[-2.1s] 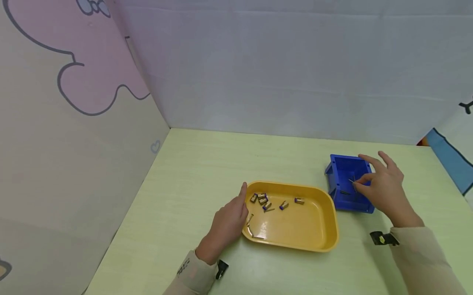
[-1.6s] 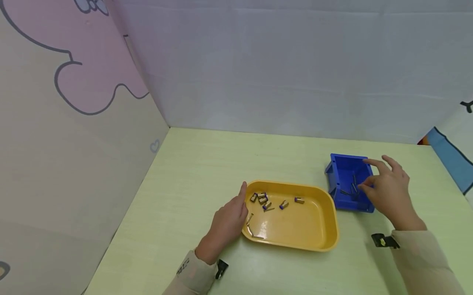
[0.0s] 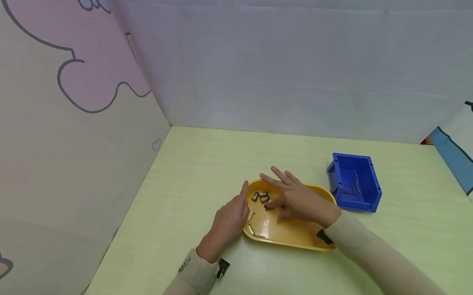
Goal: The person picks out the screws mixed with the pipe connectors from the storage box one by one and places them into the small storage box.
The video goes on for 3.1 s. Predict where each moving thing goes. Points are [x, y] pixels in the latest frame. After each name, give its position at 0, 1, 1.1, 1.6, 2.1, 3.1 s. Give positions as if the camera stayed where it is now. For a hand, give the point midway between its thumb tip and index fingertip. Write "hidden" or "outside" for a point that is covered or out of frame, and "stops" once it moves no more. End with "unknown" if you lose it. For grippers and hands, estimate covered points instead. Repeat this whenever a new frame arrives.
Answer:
small metal screw: [272, 210] [272, 214] [272, 214] [271, 210] [271, 210] [293, 185]
right hand: [271, 214] [266, 212] [267, 211] [270, 207] [268, 209] [293, 187]

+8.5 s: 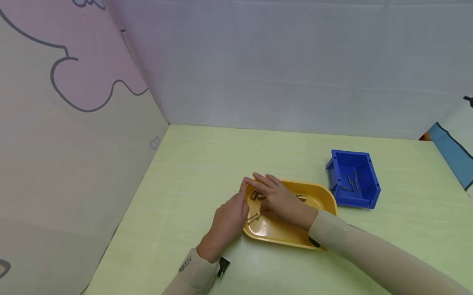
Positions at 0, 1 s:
small metal screw: [261, 215] [272, 196]
right hand: [260, 212] [273, 198]

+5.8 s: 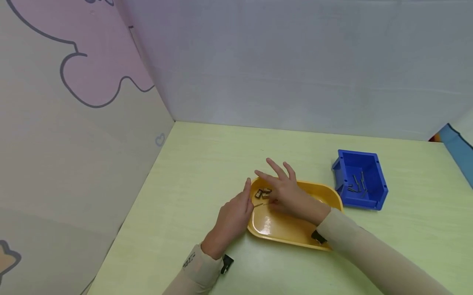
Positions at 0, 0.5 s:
small metal screw: [268, 202] [288, 187]
right hand: [268, 204] [287, 190]

